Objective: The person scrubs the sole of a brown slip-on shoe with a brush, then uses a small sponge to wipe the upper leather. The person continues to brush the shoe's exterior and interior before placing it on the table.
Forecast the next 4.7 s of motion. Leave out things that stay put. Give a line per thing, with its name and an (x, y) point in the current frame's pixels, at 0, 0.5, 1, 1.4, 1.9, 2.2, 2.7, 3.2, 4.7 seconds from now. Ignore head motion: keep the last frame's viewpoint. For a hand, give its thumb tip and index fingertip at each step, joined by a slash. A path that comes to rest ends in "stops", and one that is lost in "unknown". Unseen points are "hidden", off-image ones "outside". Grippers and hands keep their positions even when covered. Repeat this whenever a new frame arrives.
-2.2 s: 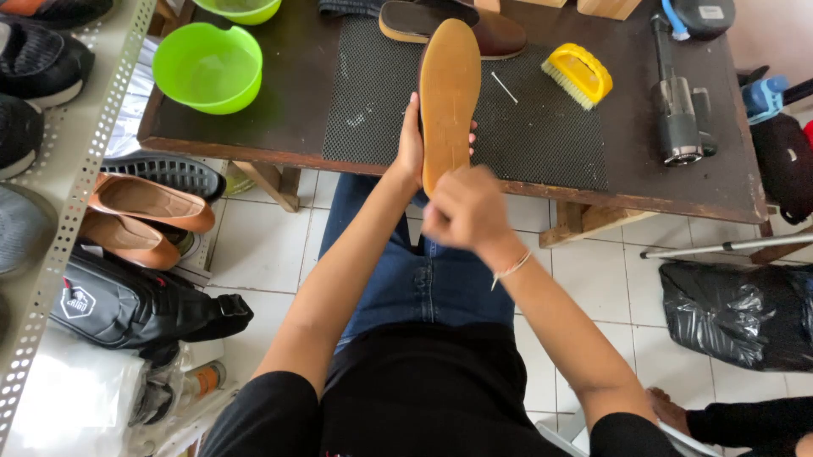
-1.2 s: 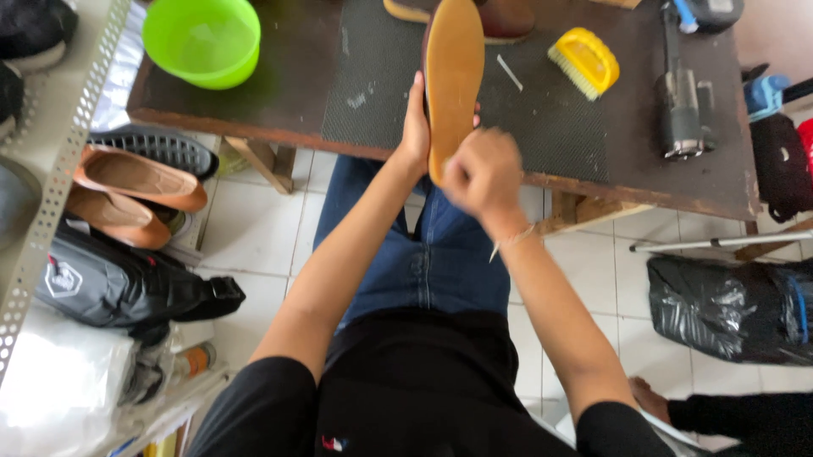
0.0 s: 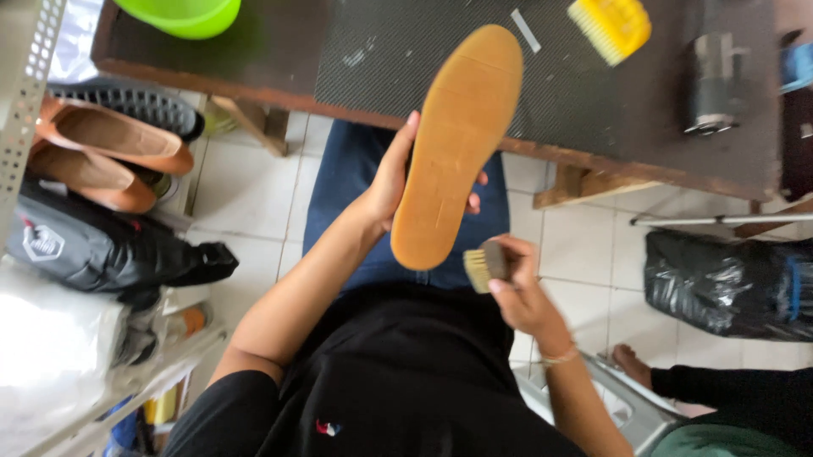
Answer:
brown slip-on shoe with tan sole: (453, 146) (453, 183) (456, 195) (459, 197) (461, 191) (456, 184) (454, 182) (453, 176) (380, 145)
wooden shoe brush: (488, 265) (461, 268) (447, 274) (449, 267) (448, 268) (446, 267) (479, 236) (455, 251) (437, 243)
left hand: (412, 113)/(476, 143) (424, 149)/(468, 186) (430, 155)/(471, 192) (436, 154)/(473, 186) (434, 155)/(474, 187) (424, 148)/(470, 183) (422, 147)/(469, 172) (419, 147)/(467, 168) (347, 199)/(417, 155)
right hand: (493, 283)/(501, 242) (459, 287)/(456, 245) (453, 296)/(445, 255) (458, 287)/(450, 246) (456, 288)/(448, 247) (452, 288)/(445, 247) (478, 252)/(478, 205) (462, 269)/(463, 224) (438, 266)/(444, 210)

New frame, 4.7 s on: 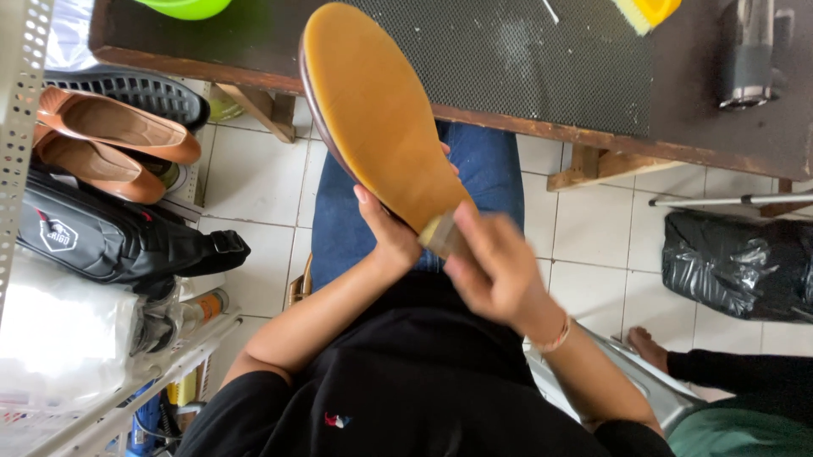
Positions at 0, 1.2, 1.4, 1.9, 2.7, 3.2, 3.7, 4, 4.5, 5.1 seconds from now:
brown slip-on shoe with tan sole: (387, 133) (396, 142) (404, 144) (430, 149) (420, 148) (473, 191) (487, 208) (487, 213) (480, 200) (442, 164)
wooden shoe brush: (447, 237) (482, 232) (479, 228) (503, 199) (482, 222) (453, 262) (441, 273) (438, 275) (473, 216) (480, 219)
left hand: (354, 191)/(426, 143) (356, 209)/(438, 158) (360, 203)/(445, 159) (386, 195)/(442, 160) (375, 196)/(455, 159) (451, 156)/(491, 183) (476, 160)/(503, 203) (479, 168)/(503, 212) (472, 158)/(504, 191) (394, 192)/(461, 164)
right hand: (449, 261)/(455, 203) (476, 247)/(492, 189) (475, 245)/(490, 190) (507, 215)/(527, 155) (484, 237)/(495, 182) (466, 280)/(455, 238) (456, 286)/(436, 245) (453, 291)/(433, 249) (482, 243)/(476, 188) (485, 242)/(506, 178)

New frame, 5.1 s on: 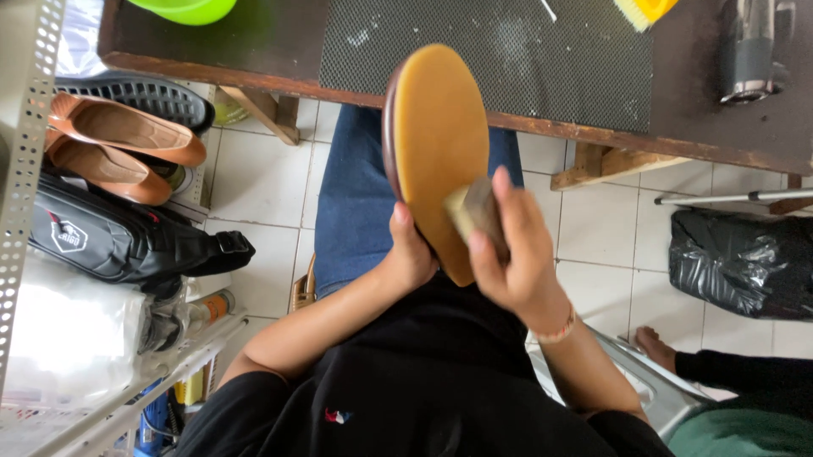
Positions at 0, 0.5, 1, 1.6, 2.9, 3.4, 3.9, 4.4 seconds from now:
brown slip-on shoe with tan sole: (440, 163) (412, 154) (407, 161) (428, 167) (458, 207) (457, 211) (453, 208) (455, 193)
wooden shoe brush: (476, 216) (443, 234) (466, 201) (473, 200) (465, 245) (502, 215) (466, 231) (500, 213)
left hand: (392, 191)/(459, 162) (366, 194)/(450, 163) (361, 190)/(431, 152) (382, 186)/(450, 160) (429, 157)/(477, 197) (433, 158)/(480, 206) (436, 163)/(466, 198) (415, 168)/(471, 188)
right hand: (482, 238)/(501, 174) (439, 255)/(450, 195) (473, 219)/(480, 161) (476, 217)/(489, 159) (477, 272)/(463, 232) (504, 242)/(507, 191) (481, 257)/(475, 219) (504, 232)/(519, 177)

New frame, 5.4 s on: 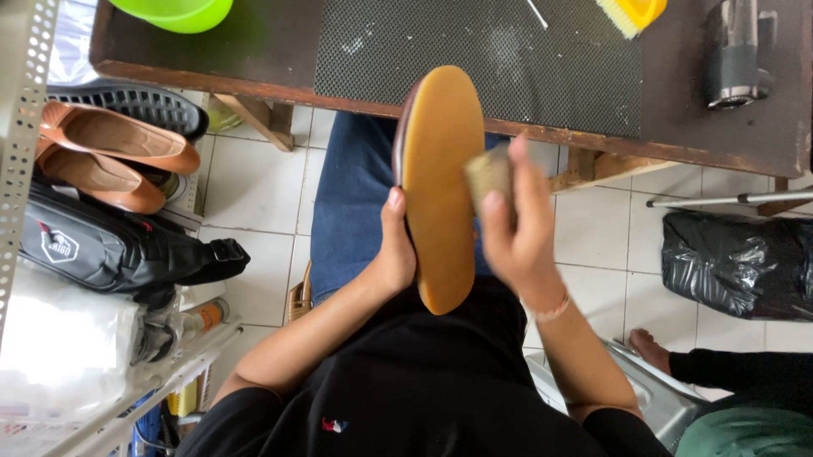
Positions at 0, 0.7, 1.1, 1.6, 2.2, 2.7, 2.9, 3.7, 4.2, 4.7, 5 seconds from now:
brown slip-on shoe with tan sole: (441, 188) (436, 183) (442, 191) (439, 226) (445, 231) (452, 231) (454, 222) (447, 181) (448, 186) (451, 200) (453, 211)
wooden shoe brush: (490, 183) (484, 167) (469, 192) (426, 245) (434, 249) (479, 187) (467, 204) (464, 198) (516, 146) (542, 146) (560, 146)
left hand: (403, 175)/(455, 158) (397, 179)/(445, 160) (411, 184)/(468, 184) (406, 183)/(459, 257) (423, 191)/(459, 269) (431, 199)/(470, 253) (435, 209)/(468, 219) (437, 205)/(427, 141) (410, 213)/(437, 157) (406, 202)/(463, 196) (408, 188)/(471, 217)
right hand: (499, 196)/(522, 142) (483, 192)/(505, 135) (471, 213)/(485, 163) (428, 247)/(459, 270) (441, 275)/(415, 248) (490, 226)/(492, 173) (474, 234)/(484, 189) (467, 221)/(503, 155) (514, 164)/(557, 100) (538, 171)/(579, 106) (559, 170)/(593, 106)

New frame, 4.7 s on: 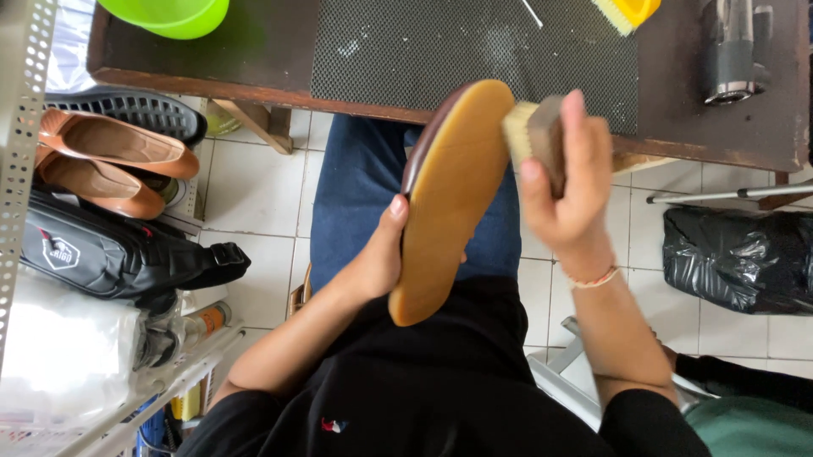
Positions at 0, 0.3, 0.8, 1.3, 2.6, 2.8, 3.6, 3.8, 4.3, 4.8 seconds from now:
brown slip-on shoe with tan sole: (448, 198) (450, 209) (438, 215) (433, 224) (471, 190) (469, 186) (474, 187) (482, 193) (450, 182) (446, 184)
wooden shoe brush: (537, 142) (556, 143) (474, 181) (470, 181) (554, 176) (565, 142) (566, 161) (589, 148) (518, 198) (525, 180)
left hand: (403, 200)/(460, 193) (404, 186)/(469, 215) (397, 180)/(459, 209) (400, 187)/(462, 233) (454, 241)/(452, 182) (454, 242)/(454, 171) (455, 245)/(439, 174) (466, 255)/(441, 179) (450, 251)/(417, 164) (446, 252)/(416, 169)
right hand: (534, 168)/(574, 102) (555, 166)/(588, 102) (490, 211)/(486, 166) (486, 216)/(483, 177) (545, 211)/(628, 152) (567, 170)/(640, 101) (537, 211)/(606, 109) (556, 190)/(626, 114) (487, 269)/(554, 134) (492, 252)/(555, 117)

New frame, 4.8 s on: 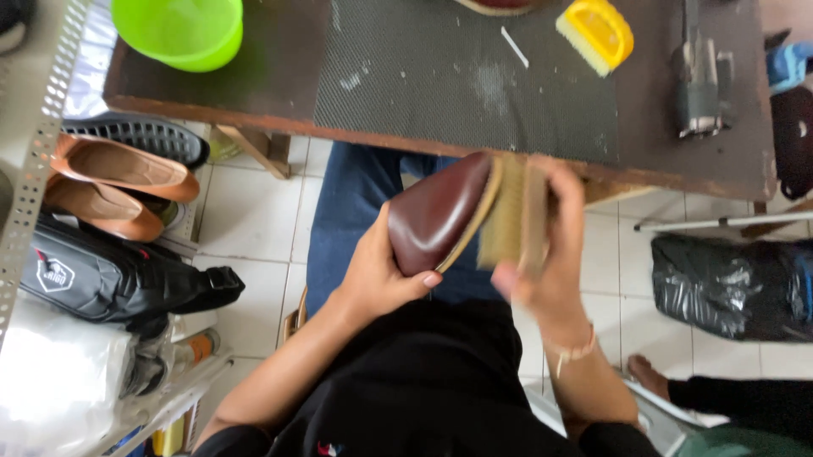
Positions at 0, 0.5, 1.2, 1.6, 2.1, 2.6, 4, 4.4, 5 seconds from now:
brown slip-on shoe with tan sole: (442, 216) (444, 218) (400, 215) (409, 216) (409, 217) (413, 218) (385, 204) (396, 206) (400, 198)
wooden shoe brush: (514, 213) (525, 183) (546, 109) (530, 112) (530, 113) (532, 113) (526, 118) stops
small peach sponge: hidden hidden hidden hidden hidden hidden outside (488, 27) (518, 77)
left hand: (442, 279)/(414, 202) (439, 273)/(410, 206) (360, 187)/(425, 206) (372, 184)/(441, 210) (375, 185)/(391, 181) (405, 158)/(410, 164) (357, 161)/(391, 168) (377, 158)/(389, 151) (375, 151)/(394, 159)
right hand: (485, 279)/(540, 158) (507, 224)/(538, 145) (518, 132)/(581, 81) (507, 128)/(560, 83) (507, 129)/(563, 81) (515, 123)/(559, 84) outside (476, 34)/(479, 19) (521, 80)/(541, 68)

